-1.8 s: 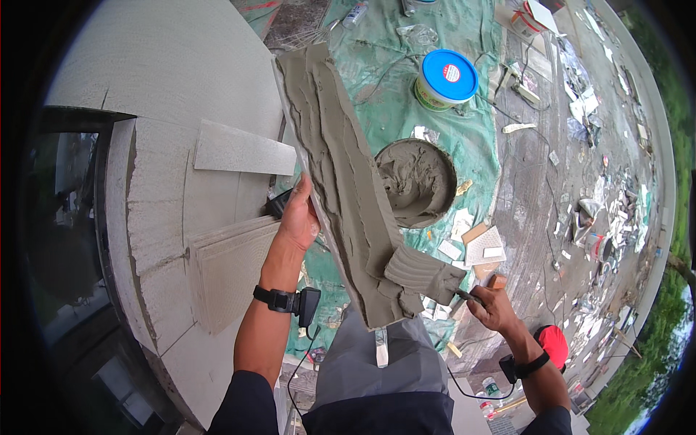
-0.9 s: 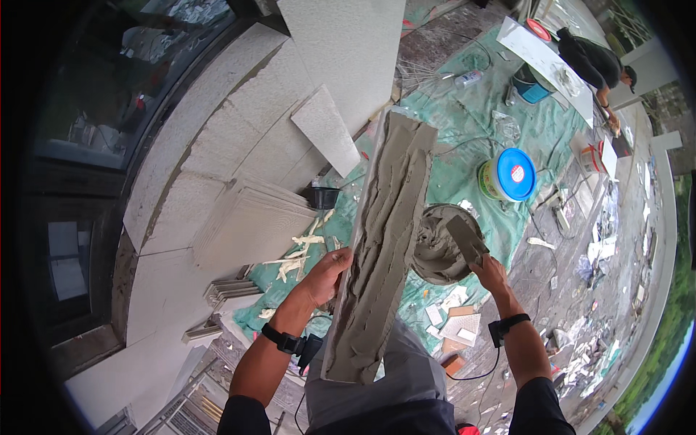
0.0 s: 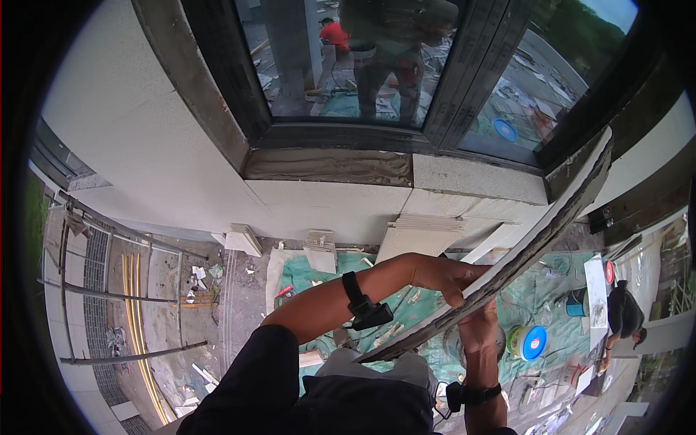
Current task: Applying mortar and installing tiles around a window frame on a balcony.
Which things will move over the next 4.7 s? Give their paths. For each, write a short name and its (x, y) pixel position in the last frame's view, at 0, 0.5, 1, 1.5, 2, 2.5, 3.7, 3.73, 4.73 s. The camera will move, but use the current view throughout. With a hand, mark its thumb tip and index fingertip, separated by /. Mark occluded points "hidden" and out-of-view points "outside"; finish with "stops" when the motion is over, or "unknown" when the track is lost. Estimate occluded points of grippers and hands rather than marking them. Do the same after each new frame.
long grey tile with mortar backing: (511, 266) (441, 212) (375, 180) (346, 170) (344, 165) (355, 159) (283, 183) (255, 199) (313, 306)
left hand: (457, 310)/(497, 285) (394, 283)/(428, 201) (363, 212)/(395, 158) (339, 195)/(370, 154) (323, 187)/(354, 152) (325, 182)/(356, 145) (327, 300)/(269, 217) (312, 304)/(256, 227) (281, 298)/(296, 289)
right hand: (496, 300)/(481, 278) (536, 244)/(517, 235) (514, 199)/(510, 192) (461, 203)/(469, 196) (432, 195)/(440, 191) (436, 188)/(440, 186) (493, 372)/(494, 372) (494, 374)/(494, 376) (495, 417)/(492, 419)

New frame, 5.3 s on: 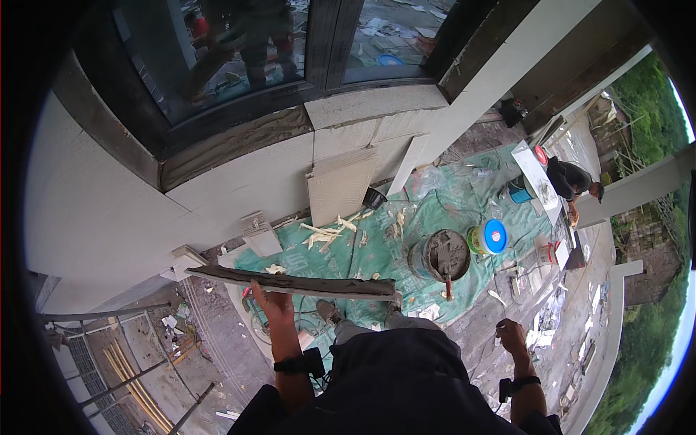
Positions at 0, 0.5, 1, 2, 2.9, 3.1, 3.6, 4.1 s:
long grey tile with mortar backing: (291, 284) (289, 283) (387, 242) (496, 240) (471, 231) (472, 238) (485, 237) (504, 242)
left hand: (252, 283)/(263, 272) (246, 292)/(249, 273) (350, 236)/(322, 214) (511, 196)/(506, 208) (462, 194)/(466, 202) (471, 195)/(472, 209) (481, 203)/(484, 216) (501, 204)/(506, 216)
right hand: (500, 327)/(500, 327) (485, 299)/(486, 304) (490, 317)/(487, 320) (439, 390)/(434, 393) (458, 378)/(455, 377) (452, 387)/(451, 388) (467, 384)/(468, 383) (452, 390)/(451, 391)

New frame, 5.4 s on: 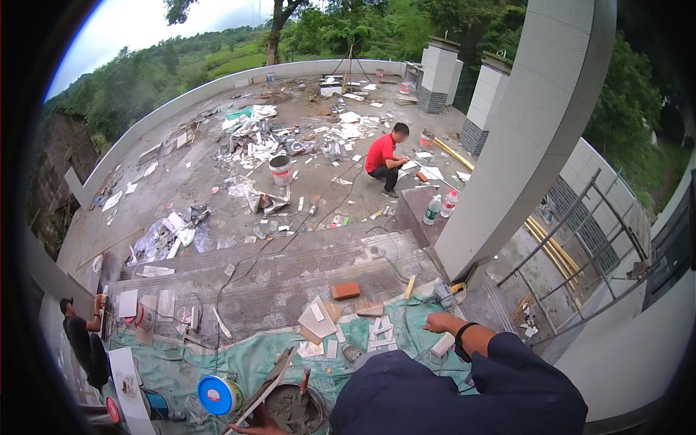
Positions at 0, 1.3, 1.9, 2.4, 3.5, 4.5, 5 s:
long grey tile with mortar backing: (261, 391) (352, 434) outside outside outside outside outside
metal trowel with red handle: (301, 398) (302, 401) (316, 362) (303, 377) (341, 376) (306, 384) (330, 388)
left hand: (227, 426)/(234, 407) outside outside outside outside outside outside
right hand: (426, 328)/(432, 328) (310, 387)/(305, 381) (327, 346)/(330, 338) (319, 359)/(314, 356) (328, 358)/(334, 346) (301, 372)/(309, 361) (312, 371)/(312, 361)

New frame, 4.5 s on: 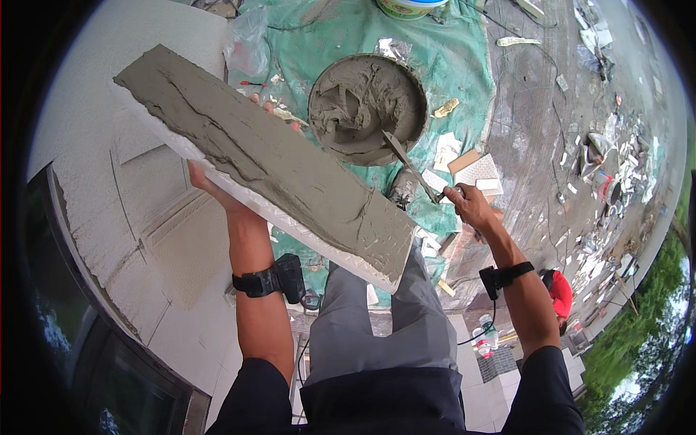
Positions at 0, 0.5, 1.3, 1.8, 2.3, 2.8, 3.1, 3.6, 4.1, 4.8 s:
long grey tile with mortar backing: (266, 163) (268, 153) (270, 158) (268, 184) (283, 166) (300, 165) (320, 167) (338, 158) (352, 200) (356, 245)
metal trowel with red handle: (413, 171) (416, 290) (390, 252) (414, 193) (388, 290) (372, 242) (366, 213) (370, 189) (364, 154) (362, 130)
left hand: (188, 155)/(231, 100) (210, 147)/(253, 99) (209, 170)/(263, 107) (209, 186)/(252, 142) (229, 182)/(270, 146) (243, 193)/(301, 153) (250, 200)/(328, 166) (309, 228)/(364, 201) (342, 239)/(341, 253) (353, 279)/(357, 287)
right hand: (445, 188)/(455, 204) (465, 284)/(475, 270) (451, 254)/(467, 232) (458, 206)/(468, 210) (440, 284)/(461, 260) (433, 238)/(459, 217) (429, 215)/(460, 198) (431, 204)/(458, 192) (422, 172)/(448, 173) (405, 147)/(434, 157)

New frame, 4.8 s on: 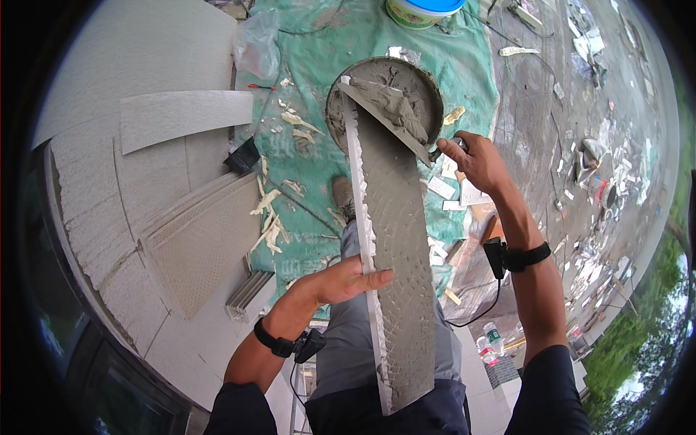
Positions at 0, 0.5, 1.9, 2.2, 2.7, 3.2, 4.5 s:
long grey tile with mortar backing: (394, 239) (365, 239) hidden hidden outside (484, 426) (508, 324)
metal trowel with red handle: (394, 125) (407, 134) hidden hidden hidden hidden hidden
left hand: (394, 274)/(393, 284) (337, 233)/(348, 243) unknown
right hand: (439, 142)/(462, 155) (441, 153)/(443, 167) outside/(573, 422) outside/(558, 433) outside/(421, 428) (293, 421)/(284, 416) (299, 387)/(291, 379)

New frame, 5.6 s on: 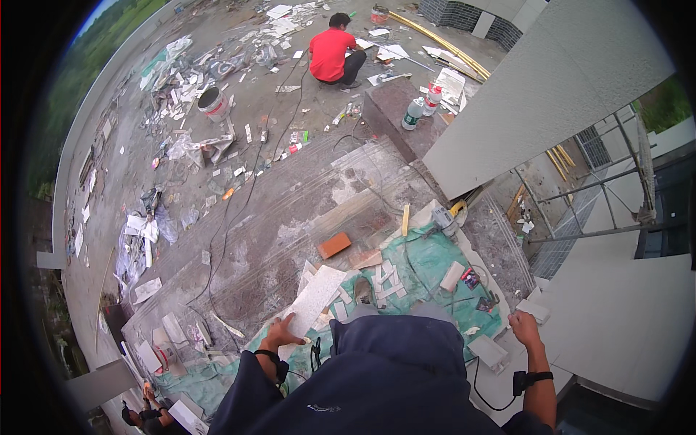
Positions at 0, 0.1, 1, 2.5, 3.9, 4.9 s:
long grey tile with mortar backing: (304, 310) (303, 313) (279, 269) (247, 158) (248, 114) (252, 116)
left hand: (304, 346)/(292, 314) (304, 349)/(290, 318) (285, 308)/(265, 280) (248, 179)/(237, 167) (243, 128)/(238, 121) (244, 129)/(239, 123)
right hand: (512, 321)/(513, 321) (507, 313)/(509, 314) (476, 241)/(478, 242) (392, 146)/(394, 146) (362, 122)/(363, 124) (347, 108)/(351, 115)

